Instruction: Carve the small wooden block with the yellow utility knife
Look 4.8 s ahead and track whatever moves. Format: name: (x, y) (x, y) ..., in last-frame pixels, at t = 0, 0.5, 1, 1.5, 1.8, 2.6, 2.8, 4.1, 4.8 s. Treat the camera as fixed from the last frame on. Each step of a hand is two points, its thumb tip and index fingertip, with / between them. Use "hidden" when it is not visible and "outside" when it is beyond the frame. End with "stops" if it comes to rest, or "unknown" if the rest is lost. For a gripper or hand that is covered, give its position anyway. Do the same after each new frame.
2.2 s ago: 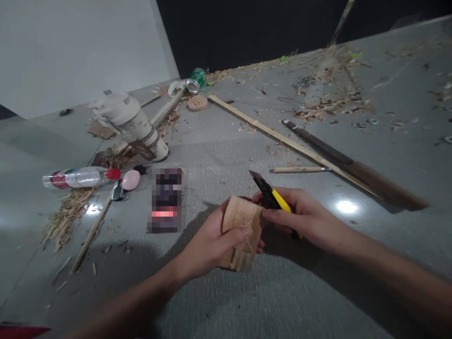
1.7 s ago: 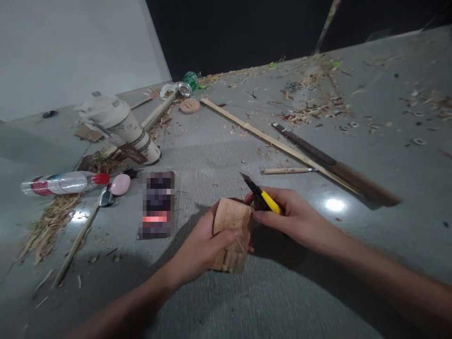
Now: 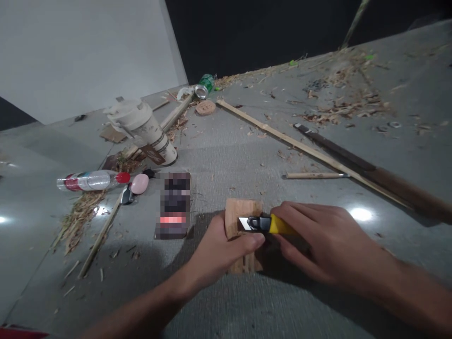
small wooden block: (244, 235) (245, 235) (244, 233) (248, 242) (246, 241) (244, 238) (258, 257) (248, 254) (242, 237)
yellow and black utility knife: (275, 225) (273, 223) (275, 217) (321, 171) (295, 202) (282, 217) (328, 164) (398, 126) (284, 213)
left hand: (266, 237)/(261, 227) (262, 224)/(260, 223) (258, 219)/(254, 220) (266, 233)/(262, 237) (271, 240)/(260, 236) (267, 235)/(259, 233) (280, 259)/(269, 253) (264, 238)/(265, 244) (259, 227)/(258, 229)
right hand: (276, 234)/(281, 235) (275, 230)/(277, 230) (279, 226)/(280, 226) (315, 184)/(316, 179) (292, 210)/(295, 207) (276, 226)/(284, 224) (317, 172)/(326, 176) (358, 138)/(383, 159) (279, 219)/(294, 220)

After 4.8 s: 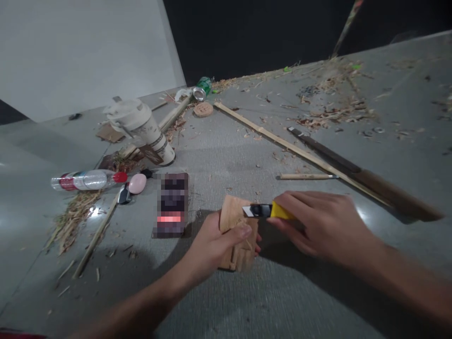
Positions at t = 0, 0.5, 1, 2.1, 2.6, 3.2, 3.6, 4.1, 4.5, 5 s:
small wooden block: (238, 234) (245, 241) (237, 233) (235, 230) (233, 228) (232, 222) (232, 221) (232, 222) (231, 221) (236, 225)
yellow and black utility knife: (277, 211) (325, 156) (272, 215) (272, 220) (280, 214) (275, 225) (280, 220) (275, 226) (276, 222) (275, 231)
left hand: (254, 224)/(253, 226) (259, 235)/(259, 232) (254, 223)/(252, 224) (249, 225)/(241, 210) (249, 226)/(238, 209) (247, 234)/(238, 203) (248, 233)/(238, 203) (252, 238)/(239, 205) (250, 232)/(238, 206) (243, 237)/(241, 202)
right hand: (273, 217)/(286, 218) (312, 164)/(327, 177) (265, 222)/(278, 222) (268, 226)/(274, 225) (272, 223)/(284, 221) (269, 234)/(284, 235) (274, 229)/(285, 228) (269, 236)/(284, 235) (271, 232)/(284, 231) (270, 240)/(287, 242)

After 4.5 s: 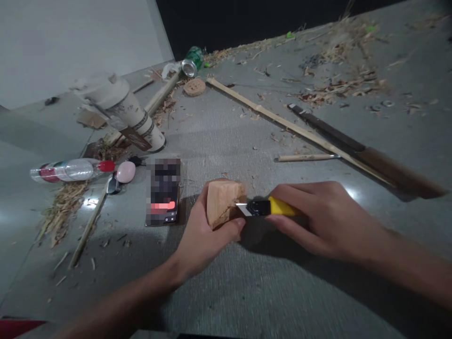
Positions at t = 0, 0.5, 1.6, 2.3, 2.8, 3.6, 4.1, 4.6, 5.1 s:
small wooden block: (226, 207) (231, 211) (231, 211) (229, 209) (228, 211) (235, 218) (235, 222) (231, 225) (229, 223)
yellow and black utility knife: (273, 206) (272, 215) (270, 220) (272, 211) (273, 207) (268, 213) (267, 215) (264, 211) (261, 210)
left hand: (246, 217)/(233, 191) (238, 223)/(236, 187) (237, 228)/(235, 185) (238, 223)/(231, 183) (240, 218)/(233, 189) (255, 228)/(250, 200) (259, 228)/(253, 216) (256, 220)/(248, 218) (252, 214)/(244, 220)
right hand: (268, 217)/(282, 215) (266, 225)/(284, 226) (263, 230)/(280, 227) (264, 221)/(282, 220) (267, 217)/(283, 215) (266, 222)/(278, 221) (266, 222)/(278, 226) (264, 217)/(273, 219) (258, 215)/(270, 219)

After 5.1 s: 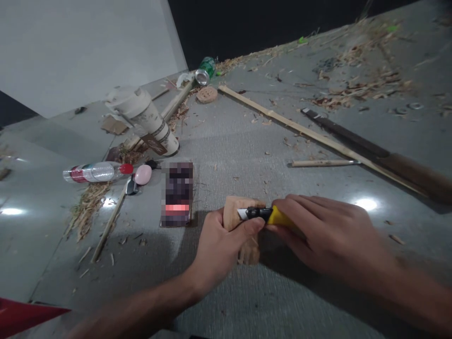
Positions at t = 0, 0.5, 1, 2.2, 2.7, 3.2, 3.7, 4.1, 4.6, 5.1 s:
small wooden block: (242, 228) (247, 228) (249, 229) (251, 232) (253, 232) (249, 228) (248, 230) (246, 229) (242, 227) (247, 230)
yellow and black utility knife: (275, 216) (277, 219) (278, 222) (279, 221) (282, 201) (278, 220) (275, 219) (272, 218) (270, 215) (275, 218)
left hand: (266, 219)/(257, 226) (273, 228)/(263, 214) (282, 236)/(275, 208) (281, 227)/(274, 218) (271, 216)/(265, 226) (280, 230)/(274, 215) (275, 222)/(267, 222) (272, 218)/(265, 222) (265, 214)/(258, 219) (276, 224)/(269, 217)
right hand: (272, 221)/(284, 226) (279, 223)/(287, 226) (278, 226)/(285, 227) (280, 227)/(291, 231) (276, 213)/(289, 214) (278, 228)/(288, 229) (275, 227)/(282, 229) (271, 223)/(281, 231) (268, 222)/(278, 227) (277, 225)/(287, 231)

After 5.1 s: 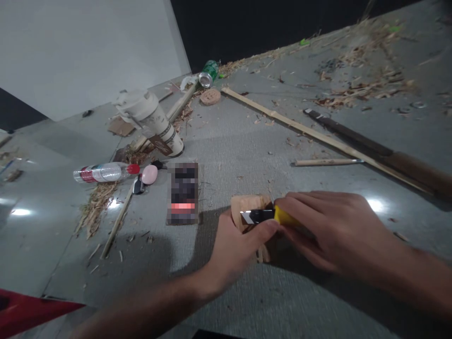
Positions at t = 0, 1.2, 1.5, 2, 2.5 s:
small wooden block: (251, 227) (252, 227) (253, 227) (253, 225) (261, 226)
yellow and black utility knife: (279, 215) (279, 212) (279, 213) (280, 214) (289, 212)
left hand: (280, 220)/(274, 214) (278, 215)/(271, 214) (282, 219)/(276, 215) (281, 220)/(274, 219) (286, 225)/(260, 186)
right hand: (281, 221)/(291, 227) (281, 217)/(289, 224) (283, 218)/(291, 225) (283, 218)/(290, 224) (279, 216)/(275, 199)

